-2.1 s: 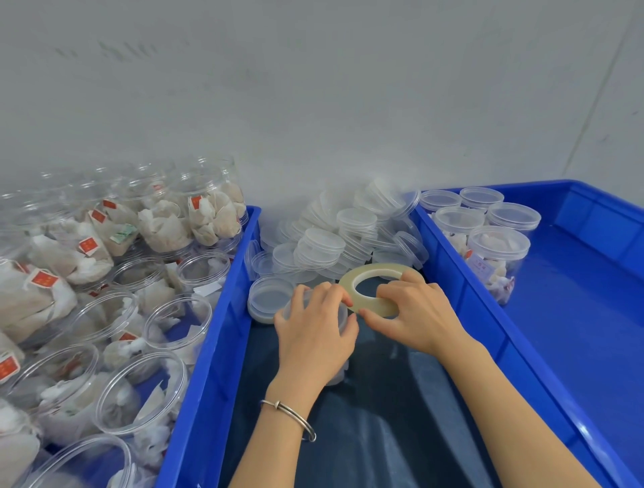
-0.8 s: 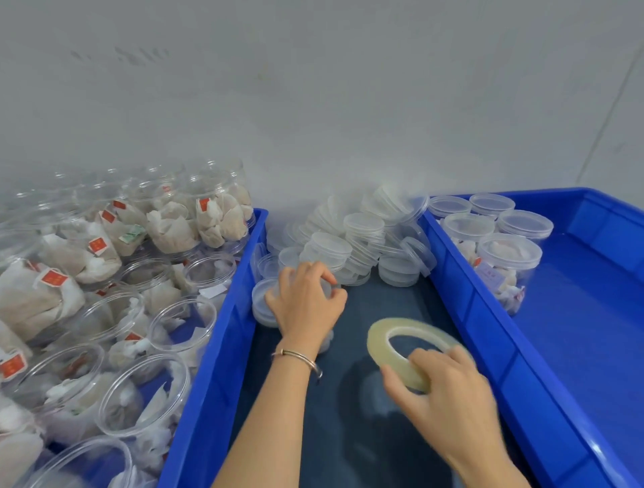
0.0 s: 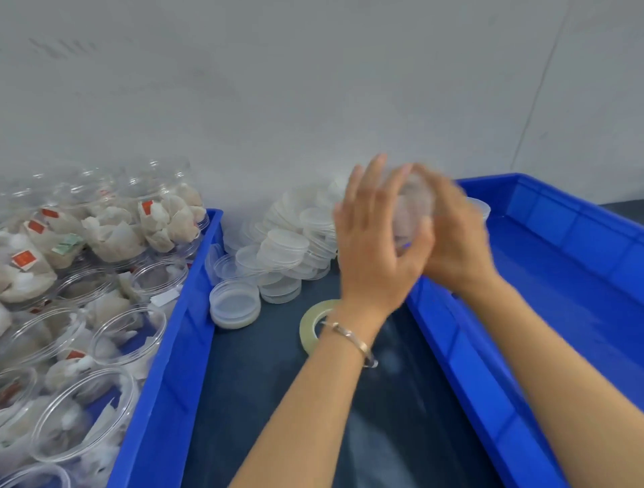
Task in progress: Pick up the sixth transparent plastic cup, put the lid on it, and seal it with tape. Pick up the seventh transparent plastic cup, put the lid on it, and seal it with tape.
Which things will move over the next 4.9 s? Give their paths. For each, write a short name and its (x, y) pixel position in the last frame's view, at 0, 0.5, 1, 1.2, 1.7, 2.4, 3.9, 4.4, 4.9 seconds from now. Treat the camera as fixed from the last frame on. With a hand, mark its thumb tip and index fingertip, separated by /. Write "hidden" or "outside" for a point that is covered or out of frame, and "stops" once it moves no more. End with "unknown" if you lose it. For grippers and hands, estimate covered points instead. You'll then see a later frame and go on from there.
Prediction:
lidded clear cup of tea bags: (411, 211) (489, 256) (462, 261) stops
clear plastic cup of tea bags: hidden hidden hidden hidden hidden (29, 311) (266, 354) stops
round translucent plastic lid: hidden hidden hidden hidden hidden hidden (268, 261) (265, 274) (293, 283)
left hand: (425, 221)/(409, 178) (485, 316)/(459, 281) (378, 263)/(381, 245) (283, 267)/(280, 252) outside (115, 292)/(130, 289) (306, 345)/(266, 344) (306, 346)/(271, 341) (310, 345)/(246, 299)
right hand: (398, 220)/(436, 164) (487, 243)/(497, 255) (431, 187)/(447, 156) (282, 213)/(283, 178) (135, 303)/(130, 265) (112, 379)/(136, 252) (265, 283)/(278, 283) (276, 259)/(279, 272) (303, 259)/(285, 258)

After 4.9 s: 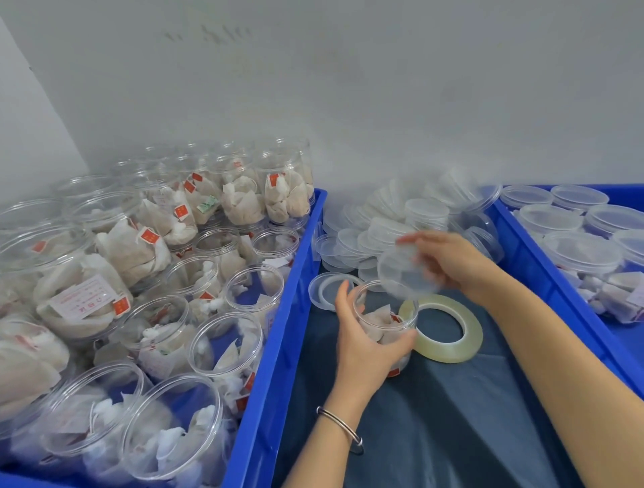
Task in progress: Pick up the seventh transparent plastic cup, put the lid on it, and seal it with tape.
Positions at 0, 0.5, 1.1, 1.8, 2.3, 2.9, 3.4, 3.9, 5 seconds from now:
roll of clear yellowish tape: (442, 327) (442, 327) (442, 327) (442, 327) (455, 324) (493, 311) (474, 309) (476, 303) (510, 278)
clear plastic cup of tea bags: (384, 328) (392, 329) (391, 333) (398, 329) (405, 327) (416, 327) stops
round translucent plastic lid: (404, 270) (390, 296) (395, 303) (395, 301) (400, 302) stops
left hand: (419, 334)/(357, 277) (408, 318)/(392, 291) (415, 328)/(401, 298) (413, 343)/(388, 290) (443, 348)/(369, 273) (492, 295)/(465, 258) (464, 303)/(457, 287) (464, 295)/(469, 308) (402, 261)/(412, 248)
right hand: (416, 248)/(396, 243) (361, 306)/(358, 264) (363, 317)/(373, 295) (368, 313)/(369, 271) (438, 350)/(440, 332) (512, 311)/(489, 331) (495, 308)/(474, 324) (497, 306)/(479, 315) (484, 289)/(468, 235)

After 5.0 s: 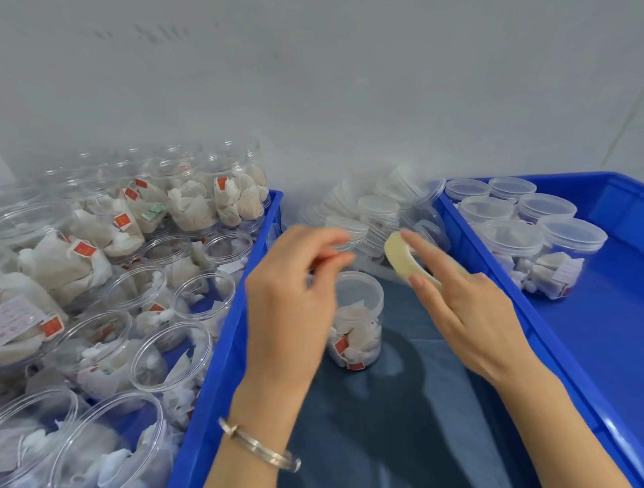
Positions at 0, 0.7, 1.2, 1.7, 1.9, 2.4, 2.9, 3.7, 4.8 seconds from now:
roll of clear yellowish tape: (423, 267) (436, 299) (427, 295) (423, 297) (420, 304) (442, 283) (414, 258) (409, 267) (400, 258)
clear plastic cup of tea bags: (355, 324) (355, 324) (355, 324) (348, 313) (352, 306) (346, 306) (340, 316) (351, 306) (353, 312)
round translucent plastic lid: (355, 295) (355, 295) (355, 295) (350, 292) (355, 284) (343, 283) (341, 293) (352, 282) (354, 289)
left hand: (338, 257)/(344, 244) (322, 330)/(319, 316) (328, 316)/(306, 278) (365, 334)/(330, 281) (398, 324)/(333, 267) (368, 328)/(328, 267) (363, 344)/(327, 279) (369, 331)/(328, 261) (370, 327)/(350, 264)
right hand: (414, 279)/(397, 228) (402, 313)/(387, 281) (394, 307)/(384, 292) (393, 306)/(383, 292) (396, 310)/(393, 278) (436, 308)/(456, 316) (397, 272)/(420, 276) (393, 284)/(396, 285) (391, 269)/(408, 276)

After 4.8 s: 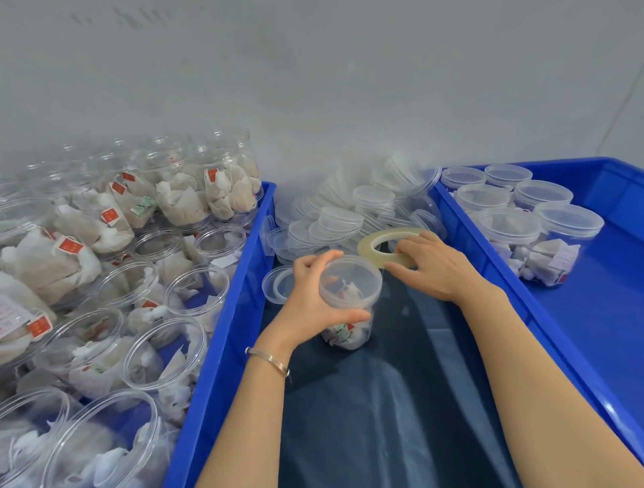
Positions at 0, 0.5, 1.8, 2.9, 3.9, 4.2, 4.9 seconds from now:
roll of clear yellowish tape: (396, 249) (415, 245) (415, 242) (417, 248) (424, 308) (415, 295) (415, 295)
clear plastic cup of tea bags: (349, 305) (366, 294) (361, 283) (359, 281) (354, 272) (356, 266) (546, 267)
round translucent plastic lid: (350, 281) (364, 268) (358, 255) (355, 253) (352, 246) (352, 242) (550, 243)
left hand: (367, 318)/(346, 255) (361, 305)/(362, 247) (387, 258)/(375, 238) (390, 257)/(372, 239) (380, 252)/(367, 231) (377, 254)/(370, 226) (544, 262)/(546, 237)
right hand: (387, 259)/(404, 266) (399, 259)/(417, 266) (391, 254)/(421, 267) (391, 259)/(418, 270) (392, 313)/(415, 337) (363, 288)/(384, 231) (531, 278)/(539, 266)

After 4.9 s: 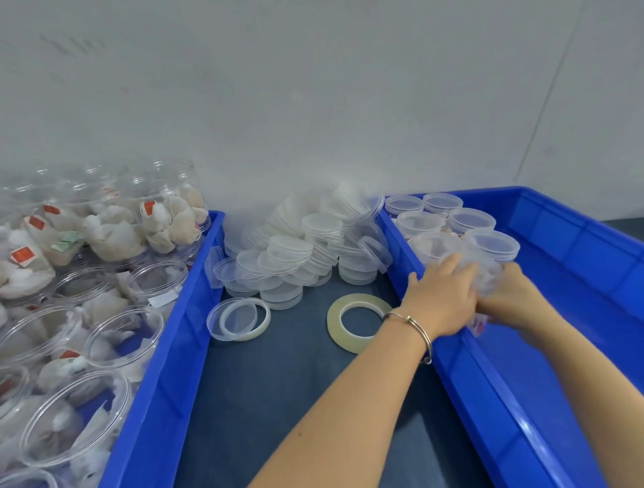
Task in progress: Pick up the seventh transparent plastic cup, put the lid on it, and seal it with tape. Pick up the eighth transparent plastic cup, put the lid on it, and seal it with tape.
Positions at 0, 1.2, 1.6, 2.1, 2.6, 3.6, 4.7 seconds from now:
clear plastic cup of tea bags: (112, 225) (93, 223) (95, 225) (120, 178) (299, 321) (295, 351) (299, 346)
round translucent plastic lid: (475, 269) (469, 280) stops
round translucent plastic lid: (231, 319) (231, 319) (231, 319) (231, 319) (231, 319) (272, 264) (297, 317)
left hand: (470, 287)/(472, 263) (108, 229)/(78, 185) (94, 217)/(87, 206) (131, 167)/(135, 146) (314, 320)/(312, 313) (261, 268)/(263, 273) (306, 344)/(294, 305)
right hand: (461, 302)/(469, 290) (172, 273)/(190, 224) (167, 273)/(177, 226) (172, 268)/(228, 205) (279, 354)/(306, 310) (300, 281)/(305, 222) (266, 337)/(277, 315)

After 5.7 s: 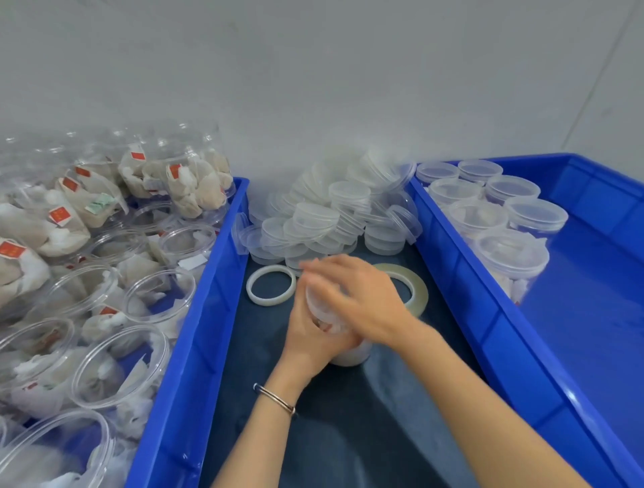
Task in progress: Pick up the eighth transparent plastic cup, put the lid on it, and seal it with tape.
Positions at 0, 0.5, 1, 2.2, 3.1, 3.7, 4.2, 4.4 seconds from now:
roll of clear yellowish tape: (394, 292) (392, 293) (393, 276) (397, 261) (393, 257) (394, 247) (439, 282) (429, 287)
clear plastic cup of tea bags: (340, 322) (342, 317) (339, 305) stops
round translucent plastic lid: (334, 294) (340, 292) (336, 279) stops
left hand: (365, 317)/(343, 270) (369, 336)/(329, 266) (354, 291)/(299, 243) (375, 248)/(374, 235) (378, 250)/(367, 248) (369, 236)/(365, 241) (297, 312)/(300, 315) (295, 314)/(298, 315)
right hand: (306, 279)/(296, 262) (373, 315)/(381, 303) (392, 261)/(400, 285) (410, 254)/(410, 275) (406, 248)/(409, 269) (393, 267)/(395, 231) (383, 306)/(372, 256) (375, 300)/(366, 256)

